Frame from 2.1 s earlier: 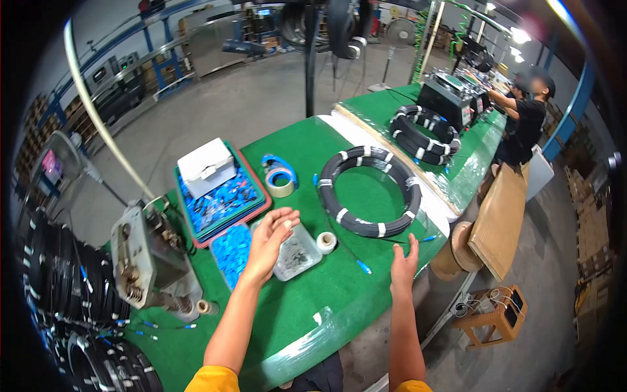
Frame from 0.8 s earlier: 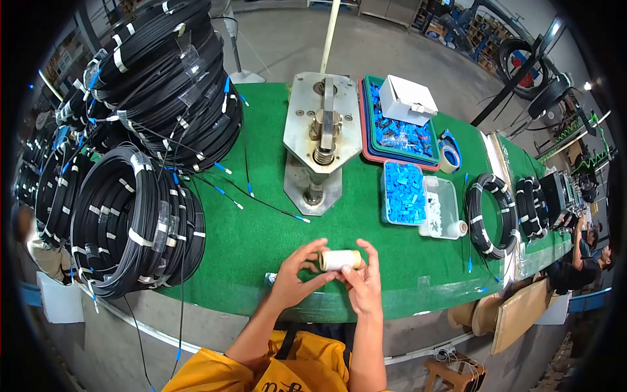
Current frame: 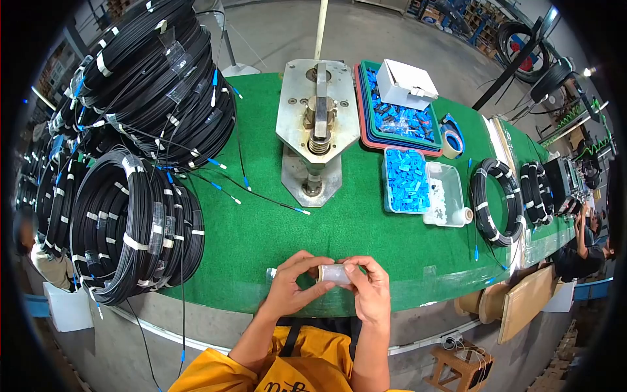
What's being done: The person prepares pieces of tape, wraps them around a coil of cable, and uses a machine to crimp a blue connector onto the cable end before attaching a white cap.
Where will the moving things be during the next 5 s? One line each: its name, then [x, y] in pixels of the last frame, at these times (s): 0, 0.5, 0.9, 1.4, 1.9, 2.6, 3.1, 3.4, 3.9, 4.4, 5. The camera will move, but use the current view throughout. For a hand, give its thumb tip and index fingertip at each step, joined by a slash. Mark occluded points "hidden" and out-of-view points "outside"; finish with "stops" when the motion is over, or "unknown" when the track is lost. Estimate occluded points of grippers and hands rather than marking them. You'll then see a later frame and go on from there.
small roll of clear film on cardboard core: [336, 273] [339, 271] [340, 279] [351, 280] [354, 273] [390, 258] [458, 253] [465, 239] stops
left hand: [333, 285]/[331, 262] [335, 277]/[333, 259] [325, 279]/[327, 264] [338, 291]/[342, 269] [343, 286]/[349, 261] [375, 272]/[380, 253] [436, 274]/[453, 249] [444, 260]/[460, 237] [430, 272]/[439, 245] [336, 282]/[328, 258] [125, 334]/[113, 323]
right hand: [348, 268]/[346, 262] [354, 265]/[351, 263] [340, 294]/[350, 274] [351, 288]/[365, 261] [359, 281]/[364, 256] [380, 268]/[394, 252] [450, 256]/[461, 254] [459, 243]/[469, 240] [448, 261]/[458, 259] [357, 269]/[360, 262] [220, 241]/[223, 235]

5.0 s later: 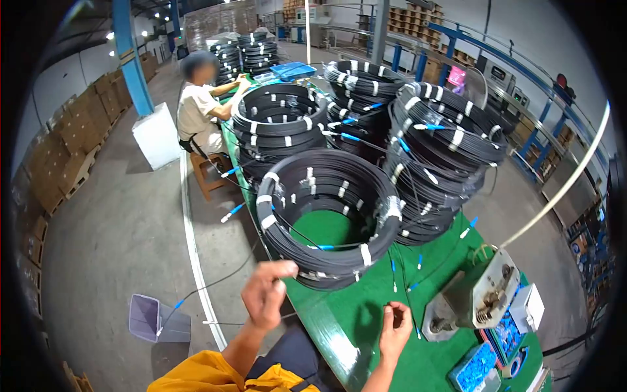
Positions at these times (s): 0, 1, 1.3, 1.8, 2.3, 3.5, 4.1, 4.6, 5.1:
black cable coil with white tape bands: [329, 211] [327, 210] [326, 213] [336, 276] [308, 280] [376, 371] [376, 367] [369, 361] [372, 367]
left hand: [282, 286]/[285, 271] [276, 214]/[262, 180] [273, 221]/[259, 184] [269, 305]/[249, 258] [231, 325]/[204, 281] [339, 362]/[349, 346] [342, 355]/[349, 336] [363, 341]/[371, 314] [385, 332]/[403, 318]
right hand: [388, 308]/[391, 306] [375, 235]/[402, 211] [375, 240]/[405, 214] [389, 331]/[430, 302] [372, 343]/[422, 309] outside outside/[424, 388] [430, 354]/[431, 356] [427, 386]/[430, 385]

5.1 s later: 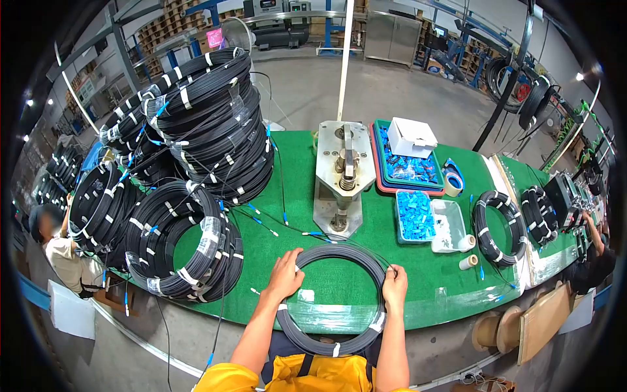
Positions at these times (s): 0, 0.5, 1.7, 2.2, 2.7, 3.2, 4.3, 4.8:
left hand: [301, 270]/[300, 247] [310, 263]/[301, 253] [329, 247]/[331, 242] [324, 235]/[324, 234] [322, 238]/[320, 236] [332, 228]/[331, 225] [332, 226]/[333, 221] [334, 230]/[333, 220]
right hand: [390, 268]/[392, 265] [363, 246]/[365, 248] [339, 252]/[342, 238] [352, 237]/[357, 232] [339, 255]/[357, 232] [357, 231]/[360, 229] [361, 228]/[363, 224] [351, 234]/[353, 227]

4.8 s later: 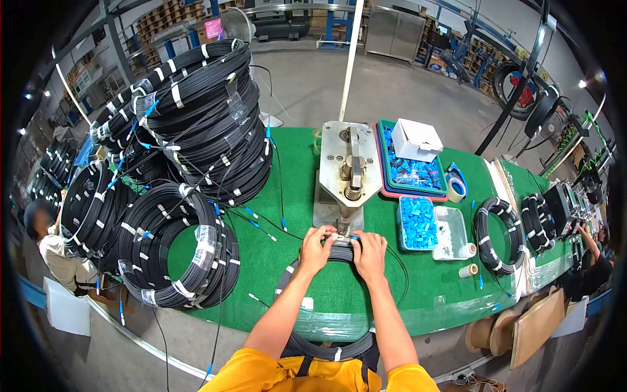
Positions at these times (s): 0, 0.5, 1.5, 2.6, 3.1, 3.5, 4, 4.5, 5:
left hand: [335, 238]/[335, 226] [329, 243]/[328, 240] [334, 231]/[332, 229] stops

